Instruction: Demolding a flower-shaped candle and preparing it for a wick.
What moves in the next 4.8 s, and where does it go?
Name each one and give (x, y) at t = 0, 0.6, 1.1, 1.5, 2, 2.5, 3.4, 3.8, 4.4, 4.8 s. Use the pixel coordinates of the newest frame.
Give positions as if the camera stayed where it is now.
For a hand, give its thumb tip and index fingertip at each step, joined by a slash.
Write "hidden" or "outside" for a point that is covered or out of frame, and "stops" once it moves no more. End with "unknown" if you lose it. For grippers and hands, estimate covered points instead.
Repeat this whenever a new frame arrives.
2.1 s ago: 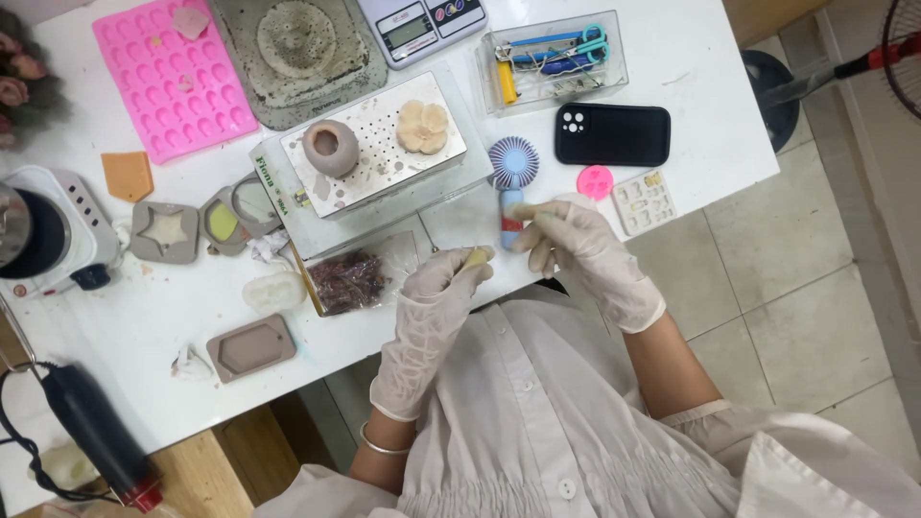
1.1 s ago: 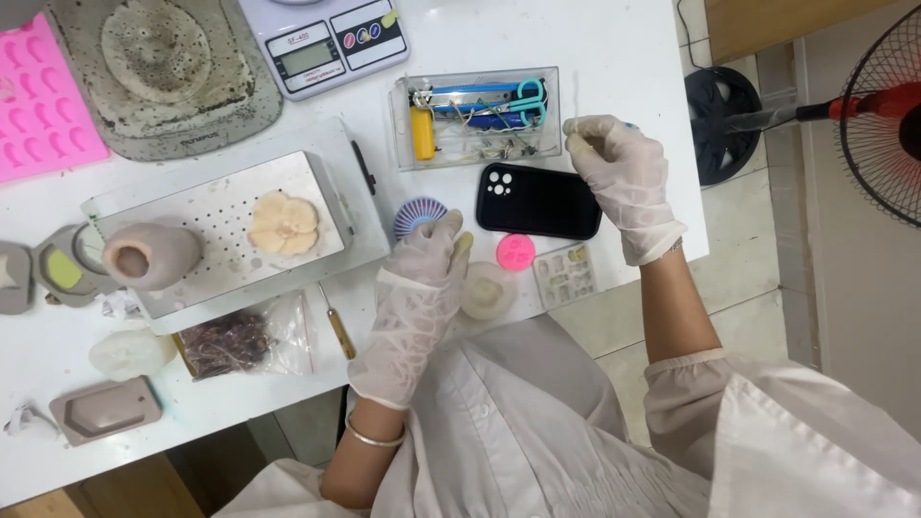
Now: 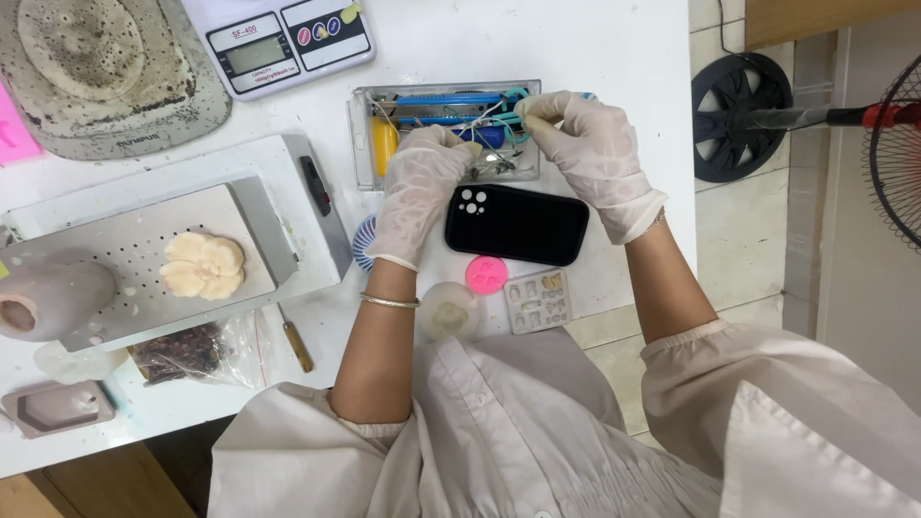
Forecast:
white candle wick with metal tab: hidden hidden hidden (494, 128) (518, 187) (477, 294) (483, 278) (452, 169) hidden hidden
left hand: (477, 149)/(458, 158) (436, 124)/(425, 138) (427, 165)/(438, 161) (465, 149)/(464, 133) (510, 208)/(507, 186) (452, 344)/(456, 329) (469, 299)/(475, 296) (446, 285)/(442, 277) (463, 291)/(458, 286) (440, 239)/(434, 231)
right hand: (528, 122)/(524, 112) (494, 173)/(484, 165) (474, 168)/(475, 153) (527, 117)/(518, 114) (535, 176)/(521, 168) (499, 262)/(494, 252) (503, 267)/(511, 252) (471, 175)/(464, 159) (469, 171)/(463, 160) (499, 158)/(485, 157)

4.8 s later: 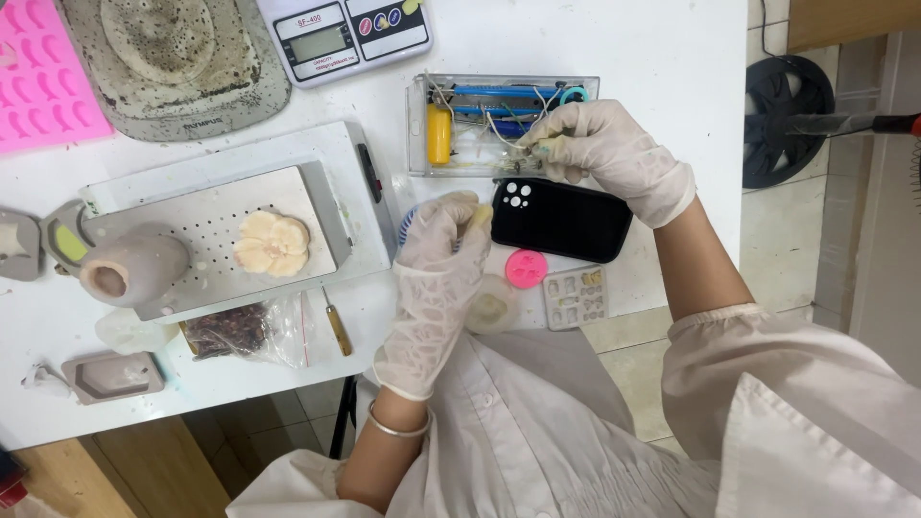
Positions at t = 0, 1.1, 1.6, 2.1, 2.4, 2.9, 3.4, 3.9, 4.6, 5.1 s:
peach flower-shaped candle: (272, 243) (272, 243) (272, 243) (272, 243) (283, 249) (193, 410) (140, 481) (201, 473) (186, 504) (171, 493)
white candle wick with metal tab: (507, 138) (485, 197) (388, 366) (408, 377) (402, 391) (343, 427) outside (310, 455) (335, 383) (325, 360)
left hand: (483, 220)/(477, 213) (472, 204)/(460, 184) (351, 379)/(360, 350) (328, 304)/(184, 268) (315, 281)/(181, 231) outside/(152, 372) outside/(104, 442) outside/(108, 510) outside (253, 507)/outside
right hand: (541, 146)/(527, 146) (496, 203)/(481, 198) (410, 359)/(404, 352) (422, 390)/(410, 381) (412, 405)/(399, 398) (385, 464)/(374, 438) outside/(356, 499) (361, 492)/(369, 472) (349, 390)/(346, 373) (325, 366)/(332, 343)

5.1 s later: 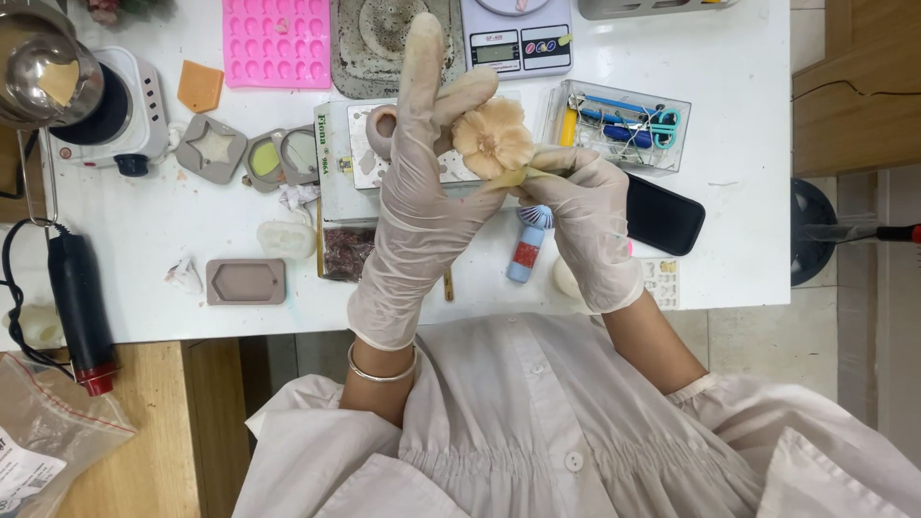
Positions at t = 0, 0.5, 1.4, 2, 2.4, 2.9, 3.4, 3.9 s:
peach flower-shaped candle: (492, 138) (450, 106) (471, 109) (477, 100) (488, 132) (518, 155) (489, 126) (493, 120)
white candle wick with metal tab: (524, 176) (513, 150) (549, 166) (531, 163) (519, 185) (536, 170) (555, 153) (550, 157)
left hand: (531, 175)/(429, 46) (419, 113)/(432, 78) (420, 101)/(480, 84) (460, 117)/(473, 83) (524, 174)/(415, 67) (549, 202)/(466, 98) (488, 167)/(465, 83) (499, 160)/(467, 87)
right hand: (525, 177)/(533, 161) (531, 168)/(537, 164) (561, 179)/(541, 178) (547, 186)/(542, 187) (531, 183)/(526, 182) (537, 184)/(540, 162) (559, 173)/(548, 162) (575, 179)/(571, 169)

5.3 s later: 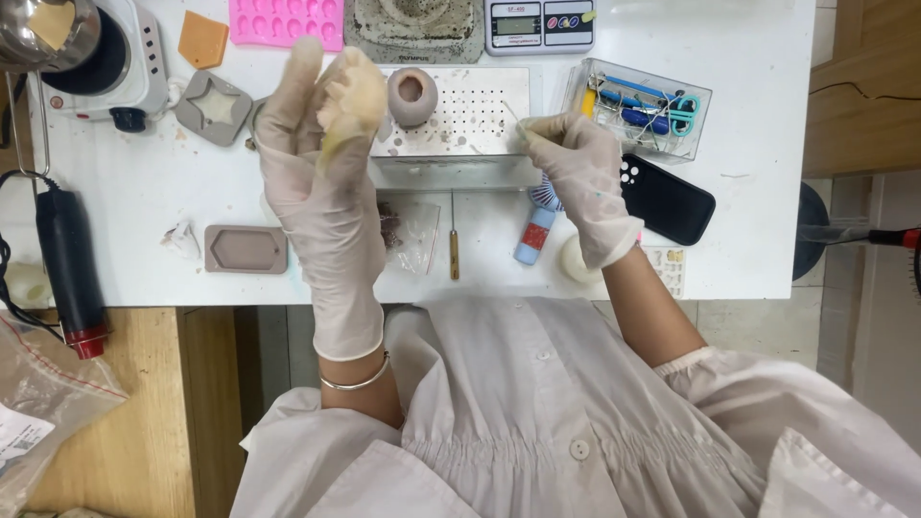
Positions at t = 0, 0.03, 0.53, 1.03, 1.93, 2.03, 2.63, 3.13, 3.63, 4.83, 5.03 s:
peach flower-shaped candle: (353, 95) (346, 101) (385, 168) (430, 149) (499, 204) (508, 203) (538, 188) (552, 176) (554, 170) (514, 107) (518, 108)
wooden-handled awl: (453, 245) (453, 245) (453, 245) (453, 245) hidden hidden (590, 241) (575, 250) (565, 246) (555, 200) (556, 199)
white candle wick with metal tab: (514, 117) (506, 115) (482, 116) stops
left hand: (378, 131)/(298, 71) (368, 141)/(303, 83) (398, 193)/(352, 133) (424, 175)/(408, 115) (526, 256)/(457, 160) (533, 258)/(464, 161) (564, 239)/(507, 146) (583, 227)/(519, 125) (577, 231)/(523, 123) (460, 114)/(505, 88) (462, 117)/(504, 89)
right hand: (522, 136)/(526, 137) (516, 134)/(521, 137) (686, 294)/(672, 256) unknown

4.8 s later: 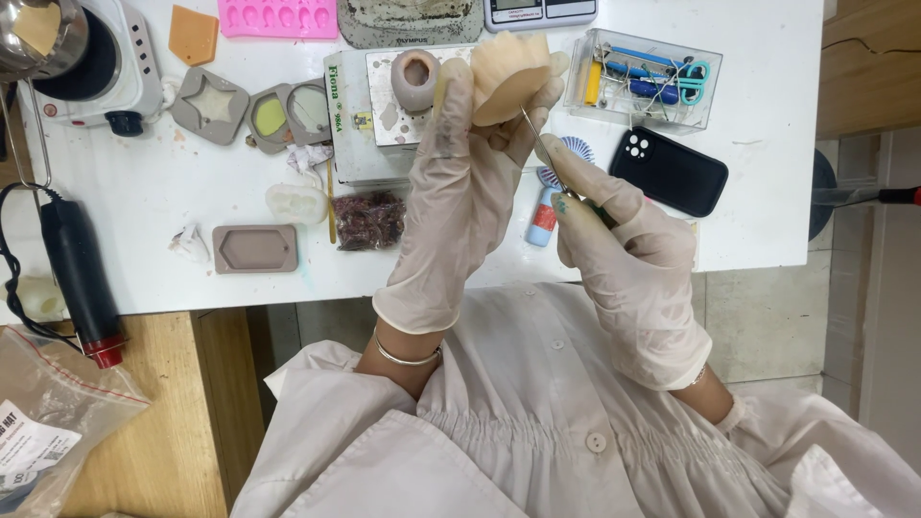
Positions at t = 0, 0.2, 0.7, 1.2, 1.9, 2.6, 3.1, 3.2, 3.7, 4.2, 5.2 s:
peach flower-shaped candle: (509, 78) (514, 79) (524, 84) (595, 184) (586, 176) (586, 176) (578, 169) (579, 169) (582, 174) (582, 172) (508, 109)
wooden-handled awl: (558, 174) (562, 172) (566, 167) hidden hidden (574, 176) (563, 160) (562, 154) (567, 145) (566, 147) (520, 234)
left hand: (454, 89)/(498, 59) (456, 92)/(497, 60) (467, 97)/(503, 69) (586, 233)/(571, 126) (602, 250)/(577, 123) (603, 248)/(569, 127) (593, 237)/(564, 128) (593, 239)/(566, 130) (586, 240)/(559, 113) (594, 259)/(560, 104) (547, 161)/(494, 54)
right hand: (562, 210)/(560, 151) (561, 210)/(557, 152) (565, 210)/(560, 154) (574, 234)/(580, 189) (623, 210)/(612, 170) (587, 221)/(610, 176) (572, 214)/(615, 173) (578, 214)/(618, 170) (580, 205)/(618, 164) (572, 212)/(613, 162) (513, 241)/(514, 234)

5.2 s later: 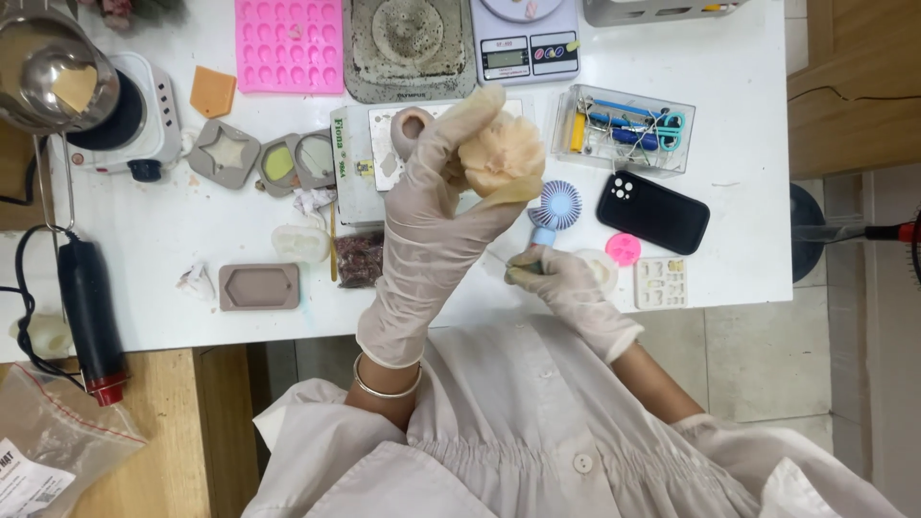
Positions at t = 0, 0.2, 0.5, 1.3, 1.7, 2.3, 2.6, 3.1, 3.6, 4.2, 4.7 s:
peach flower-shaped candle: (502, 155) (502, 171) (504, 186) (441, 182) (428, 148) (467, 132) (488, 132) (509, 138) (514, 140) (524, 139) (533, 143)
wooden-handled awl: (518, 266) (500, 260) (501, 264) (507, 281) stops
white candle wick with metal tab: (474, 138) (474, 138) (474, 138) (474, 138) (507, 130) (536, 179) (524, 176) (527, 179) (527, 180) (535, 175) (543, 174)
left hand: (539, 200)/(488, 109) (523, 197)/(505, 142) (521, 212)/(504, 167) (465, 203)/(433, 154) (406, 158)/(429, 130) (425, 137)/(480, 107) (446, 139)/(496, 107) (466, 144)/(523, 112) (470, 150)/(522, 116) (488, 163)/(522, 128) (498, 170)/(527, 133)
right hand: (513, 272)/(514, 266) (491, 264)/(502, 262) (473, 252)/(475, 240) (513, 155)/(530, 131) (525, 155)/(527, 147) (541, 195)/(546, 185) (533, 207)/(529, 218) (539, 210)/(537, 227) (540, 205)/(538, 222) (540, 189)/(530, 210) (543, 191)/(529, 207)

